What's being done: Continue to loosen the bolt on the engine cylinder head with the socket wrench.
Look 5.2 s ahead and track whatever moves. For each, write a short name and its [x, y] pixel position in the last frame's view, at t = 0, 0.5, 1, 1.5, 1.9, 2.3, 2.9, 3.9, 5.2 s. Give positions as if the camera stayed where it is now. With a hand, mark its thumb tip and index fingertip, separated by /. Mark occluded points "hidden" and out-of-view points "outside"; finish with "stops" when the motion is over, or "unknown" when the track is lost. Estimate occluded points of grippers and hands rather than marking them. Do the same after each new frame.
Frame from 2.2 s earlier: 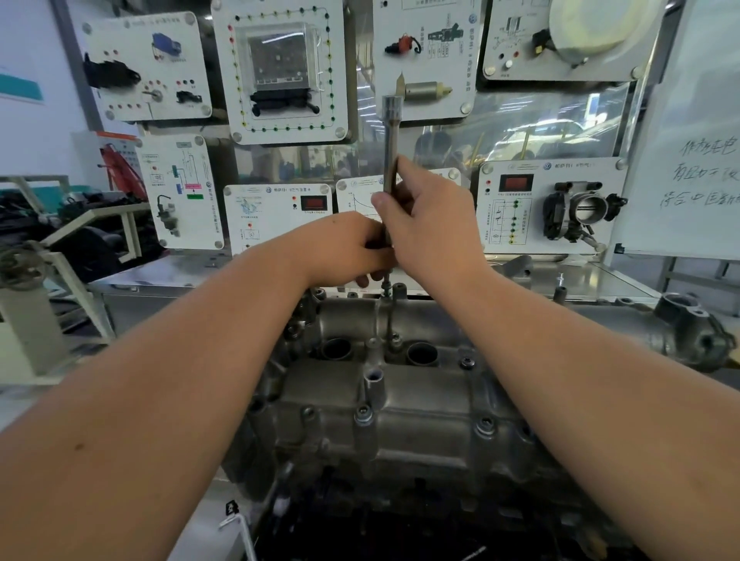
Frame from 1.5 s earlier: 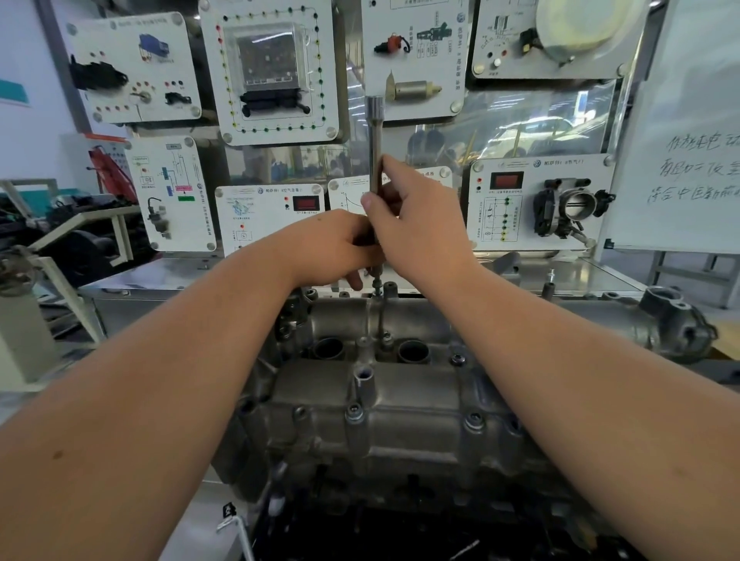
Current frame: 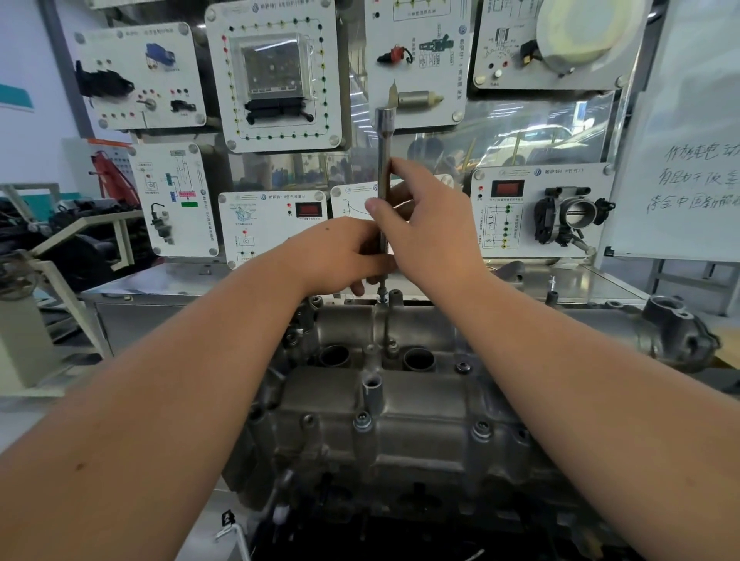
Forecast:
right hand: [371, 195]/[381, 158] [376, 195]/[381, 199] [381, 195]/[385, 190] [378, 198]/[380, 178] [376, 196]/[377, 156] [376, 200]/[374, 180] [370, 198]/[378, 160] [379, 199]/[382, 200] [377, 200]/[372, 187]

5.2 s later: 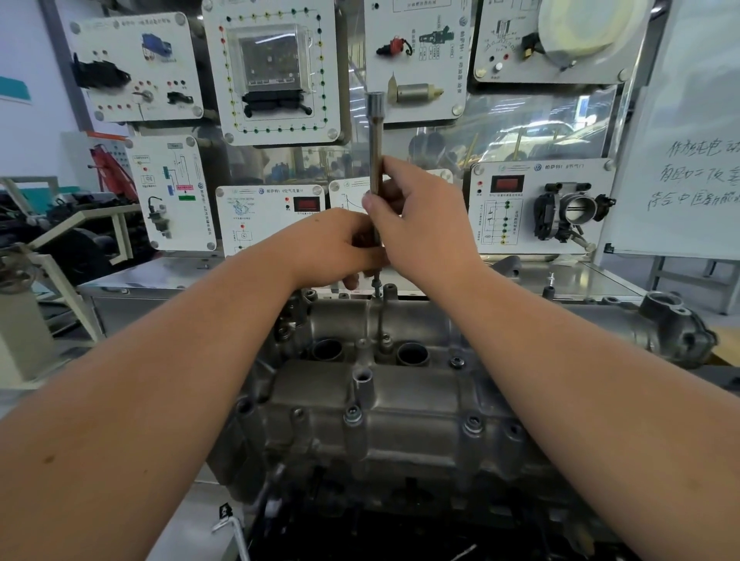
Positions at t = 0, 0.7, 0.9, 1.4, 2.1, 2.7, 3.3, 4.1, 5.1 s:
right hand: [371, 192]/[366, 179] [363, 192]/[381, 131] [373, 189]/[375, 157] [376, 188]/[378, 173] [367, 188]/[378, 148] [370, 186]/[371, 160] [372, 186]/[380, 141] [371, 188]/[373, 151] [374, 188]/[383, 128]

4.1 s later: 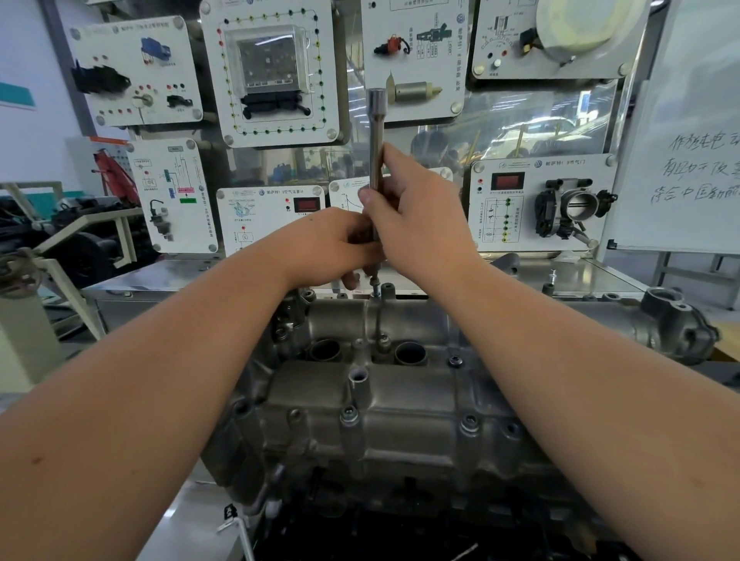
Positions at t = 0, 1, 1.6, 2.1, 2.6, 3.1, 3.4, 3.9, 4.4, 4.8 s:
right hand: [367, 187]/[368, 151] [370, 187]/[378, 127] [364, 190]/[375, 137] [363, 189]/[376, 133] [366, 187]/[368, 162] [375, 186]/[382, 183] [364, 185]/[381, 119] [367, 189]/[369, 147] [372, 187]/[378, 151] [367, 189]/[376, 133]

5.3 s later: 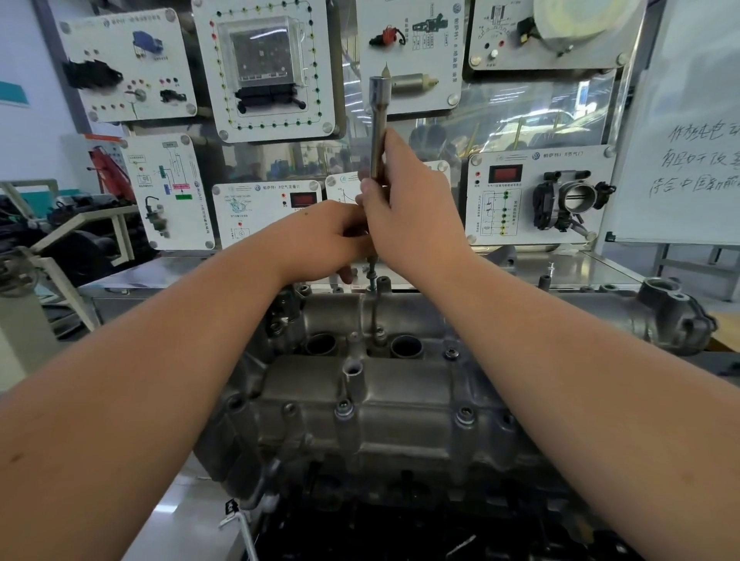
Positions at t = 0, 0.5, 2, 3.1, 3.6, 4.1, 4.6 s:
right hand: [366, 178]/[374, 133] [363, 179]/[378, 114] [356, 181]/[365, 124] [352, 180]/[377, 119] [351, 179]/[372, 123] [352, 180]/[356, 141] [360, 175]/[367, 148]

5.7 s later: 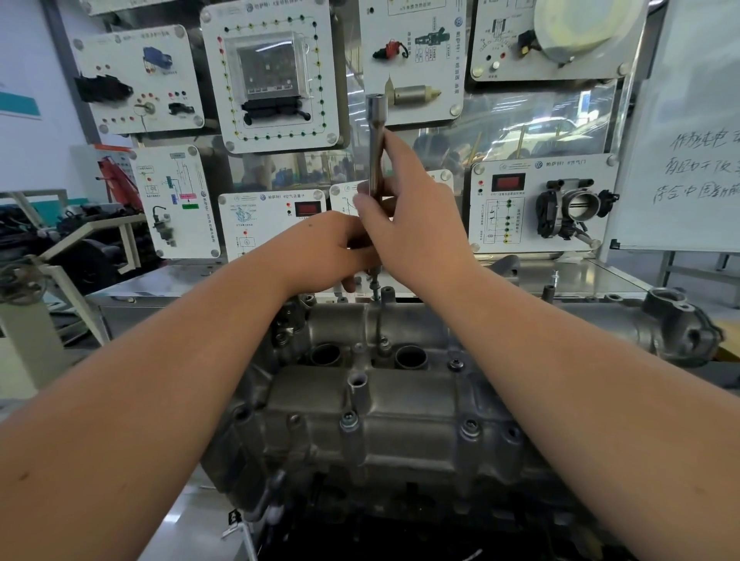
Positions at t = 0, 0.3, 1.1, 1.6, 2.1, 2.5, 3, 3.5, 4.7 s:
right hand: [361, 192]/[378, 125] [368, 189]/[374, 131] [370, 190]/[378, 135] [366, 193]/[380, 125] [359, 192]/[367, 150] [361, 194]/[369, 139] [366, 192]/[364, 168] [363, 192]/[370, 148] [362, 190]/[371, 143]

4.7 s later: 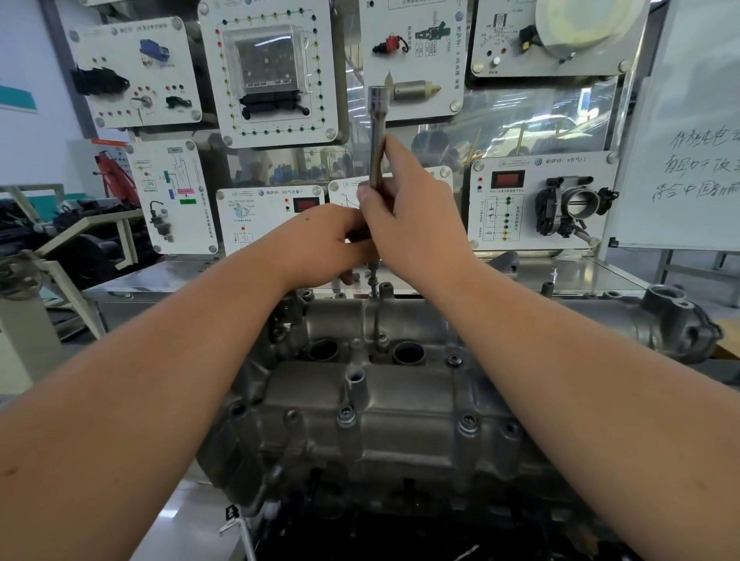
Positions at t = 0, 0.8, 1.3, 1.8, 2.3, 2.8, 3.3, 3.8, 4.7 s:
right hand: [361, 184]/[371, 137] [360, 188]/[375, 121] [356, 189]/[370, 132] [362, 188]/[369, 136] [366, 184]/[374, 122] [367, 190]/[377, 123] [362, 193]/[368, 136] [360, 190]/[363, 145] [365, 193]/[368, 144]

